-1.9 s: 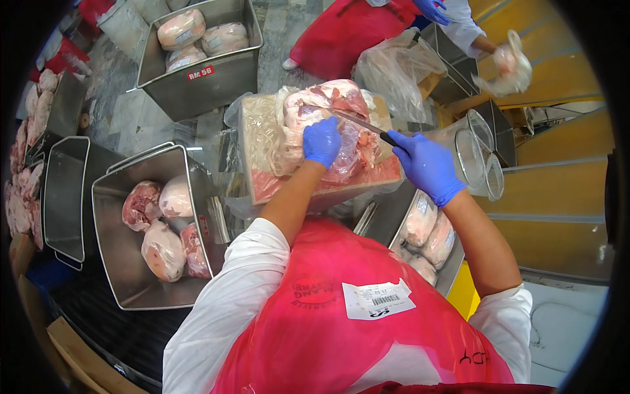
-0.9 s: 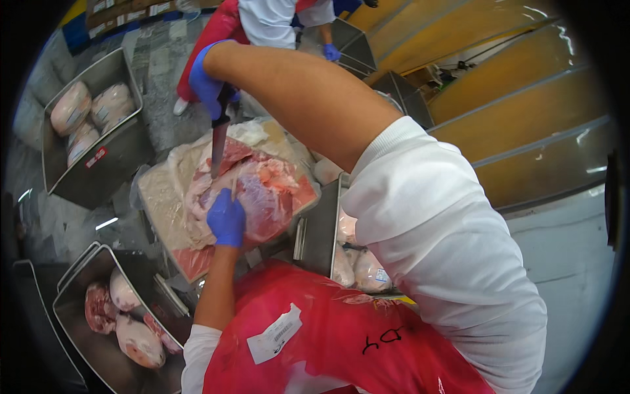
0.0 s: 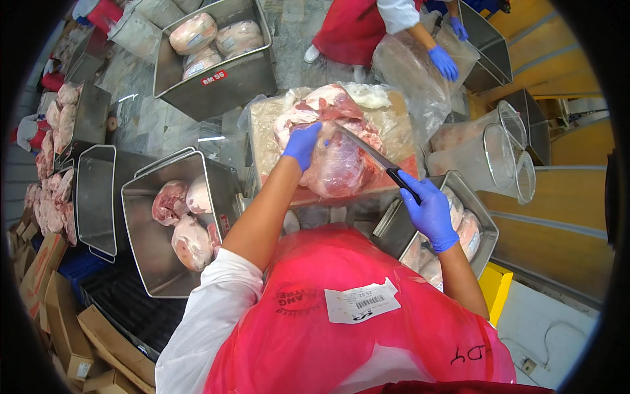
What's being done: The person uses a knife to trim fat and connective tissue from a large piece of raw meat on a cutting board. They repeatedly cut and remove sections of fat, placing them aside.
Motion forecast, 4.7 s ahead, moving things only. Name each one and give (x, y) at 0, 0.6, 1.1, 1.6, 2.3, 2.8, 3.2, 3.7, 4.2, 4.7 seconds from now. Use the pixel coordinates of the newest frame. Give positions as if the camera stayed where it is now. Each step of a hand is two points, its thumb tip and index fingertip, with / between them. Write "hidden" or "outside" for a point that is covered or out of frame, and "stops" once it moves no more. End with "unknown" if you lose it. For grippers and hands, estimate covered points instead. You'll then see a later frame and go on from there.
long black-handled knife: (377, 158) (369, 139) (334, 110) (345, 98) (380, 145) (383, 129) (377, 122) (378, 149) (359, 126) (330, 82)
large fatty piece of raw meat: (330, 141) (333, 139) (335, 138) (346, 148) (332, 143) (336, 140) (336, 140) (334, 138) (332, 138) (349, 142)
left hand: (320, 125)/(325, 128) (332, 135)/(331, 142) (342, 140)/(340, 143) (339, 133)/(335, 134) (328, 136)/(323, 142) (335, 136)/(330, 142) (337, 133)/(331, 141) (340, 136)/(336, 143) (339, 135)/(335, 140) (351, 135)/(345, 141)
right hand: (405, 193)/(402, 172) (403, 164)/(392, 145) (353, 101)/(355, 92) (350, 75)/(362, 72) (417, 168)/(411, 151) (420, 149)/(410, 132) (413, 135)/(403, 123) (403, 185)/(398, 164) (390, 144)/(380, 124) (329, 69)/(337, 54)

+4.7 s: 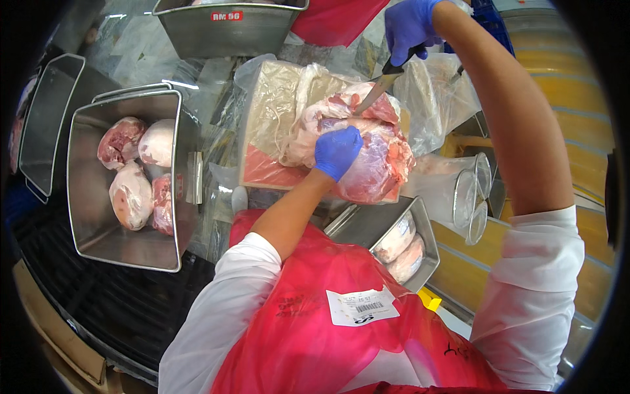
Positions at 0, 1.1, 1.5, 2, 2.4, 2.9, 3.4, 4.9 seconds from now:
long black-handled knife: (384, 83) (418, 168) (385, 150) (388, 148) (405, 148) (409, 152) (426, 122) (397, 161)
large fatty piece of raw meat: (354, 143) (344, 141) (335, 125) (335, 120) (339, 131) (343, 138) (355, 150) (356, 140)
left hand: (360, 137)/(351, 140) (345, 120)/(347, 131) (347, 125)/(335, 131) (326, 122)/(318, 116) (331, 98)/(320, 73) (347, 92)/(342, 86) (350, 109)/(352, 103) (339, 101)/(335, 100)
right hand: (394, 72)/(404, 61) (434, 197)/(434, 181) (394, 187)/(397, 166) (402, 188)/(400, 162) (426, 176)/(418, 155) (434, 179)/(428, 160) (461, 122)/(452, 118) (409, 204)/(413, 181)

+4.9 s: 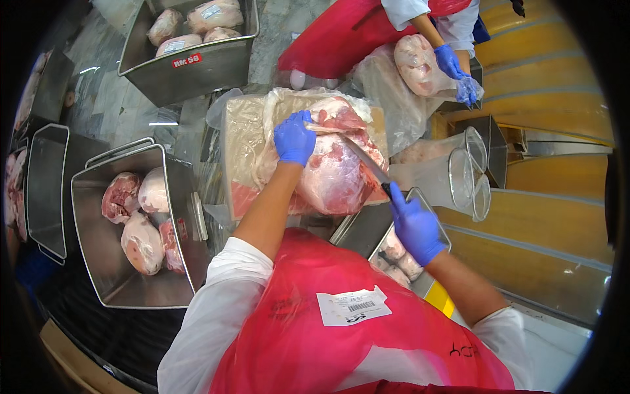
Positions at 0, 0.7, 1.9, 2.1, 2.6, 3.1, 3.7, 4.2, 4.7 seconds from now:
long black-handled knife: (373, 167) (382, 158) (373, 159) (373, 163) (380, 166) (363, 134) (365, 130) (392, 177) (372, 184)
large fatty piece of raw meat: (333, 153) (335, 150) (327, 156) (327, 157) (322, 156) (325, 156) (333, 166) (323, 149) (316, 149)
left hand: (308, 120)/(305, 118) (303, 125)/(297, 120) (301, 124)/(299, 122) (298, 123)/(295, 122) (298, 117)/(297, 108) (299, 125)/(297, 116) (294, 133)/(291, 134) (306, 124)/(303, 118) (324, 138)/(313, 142)
right hand: (394, 207)/(393, 184) (417, 186)/(411, 165) (396, 190)/(396, 168) (392, 193)/(394, 173) (400, 190)/(397, 170) (397, 144)/(389, 133) (388, 131)/(379, 122) (409, 203)/(411, 184) (376, 222)/(383, 199)

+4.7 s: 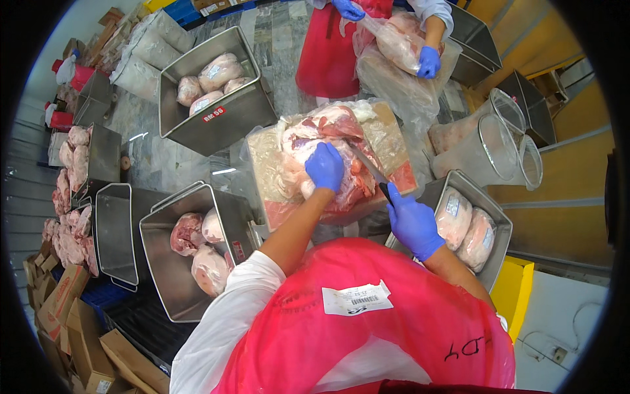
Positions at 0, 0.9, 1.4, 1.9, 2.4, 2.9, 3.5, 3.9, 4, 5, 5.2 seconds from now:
long black-handled knife: (375, 172) (391, 171) (402, 201) (383, 187) (367, 184) (362, 173) (340, 145) (333, 112) (337, 120) (390, 175) (394, 183)
left hand: (330, 145)/(324, 151) (323, 131)/(316, 137) (322, 134)/(315, 131) (327, 146)/(323, 151) (332, 156)/(328, 160) (337, 155)/(333, 159) (343, 156)/(339, 160) (342, 155)/(339, 160) (341, 155)/(337, 160) (321, 141)/(298, 121) (325, 131)/(302, 110)
right hand: (390, 208)/(391, 184) (418, 203)/(418, 185) (419, 231)/(419, 210) (397, 217)/(396, 194) (386, 220)/(383, 195) (389, 210)/(376, 181) (361, 154)/(351, 142) (340, 97)/(342, 100) (350, 111)/(347, 112) (404, 200)/(399, 183) (407, 210)/(403, 191)

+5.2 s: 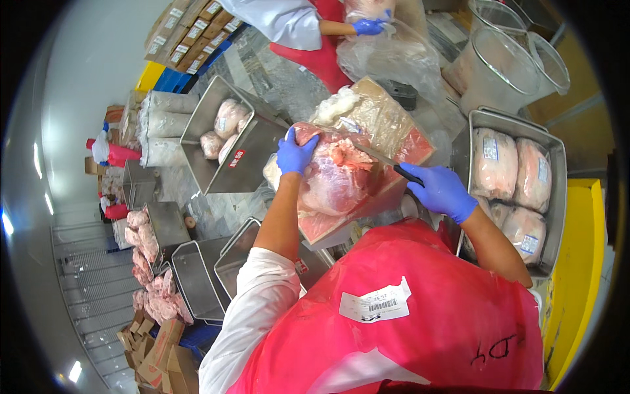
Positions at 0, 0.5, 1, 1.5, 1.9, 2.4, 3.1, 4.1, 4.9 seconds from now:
long black-handled knife: (388, 163) (402, 177) (381, 162) (379, 166) (372, 168) (366, 158) (311, 149) (370, 137) (358, 138)
left hand: (317, 137)/(291, 128) (301, 140)/(294, 134) (317, 156)/(317, 151) (317, 155)/(310, 164) (326, 151)/(321, 153) (324, 153)/(323, 160) (336, 154)/(336, 160) (326, 152)/(321, 159) (293, 134)/(288, 131)
right hand: (412, 185)/(403, 166) (424, 204)/(417, 181) (411, 187)/(400, 167) (407, 189)/(397, 170) (409, 188)/(395, 168) (400, 180)/(386, 160) (333, 147)/(322, 142) (405, 146)/(390, 133) (384, 143)/(375, 133)

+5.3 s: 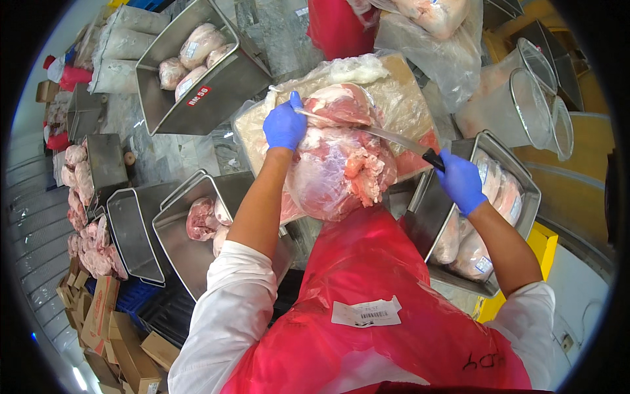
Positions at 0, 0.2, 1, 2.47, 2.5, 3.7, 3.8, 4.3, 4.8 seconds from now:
long black-handled knife: (411, 146) (404, 148) (391, 144) (398, 139) (401, 139) (411, 155) (417, 149) (383, 115) (397, 126)
left hand: (294, 94)/(292, 113) (296, 94)/(294, 114) (282, 95)/(284, 113) (286, 104)/(294, 121) (285, 103)/(293, 121) (282, 96)/(288, 114) (282, 95)/(289, 114) (279, 101)/(287, 117) (275, 103)/(284, 119)
right hand: (435, 165)/(440, 156) (429, 169)/(434, 165) (415, 166)/(418, 161) (426, 157)/(436, 145) (426, 158)/(437, 145) (435, 175)/(443, 169) (446, 173)/(453, 166) (412, 124)/(432, 116) (413, 139)/(427, 132)

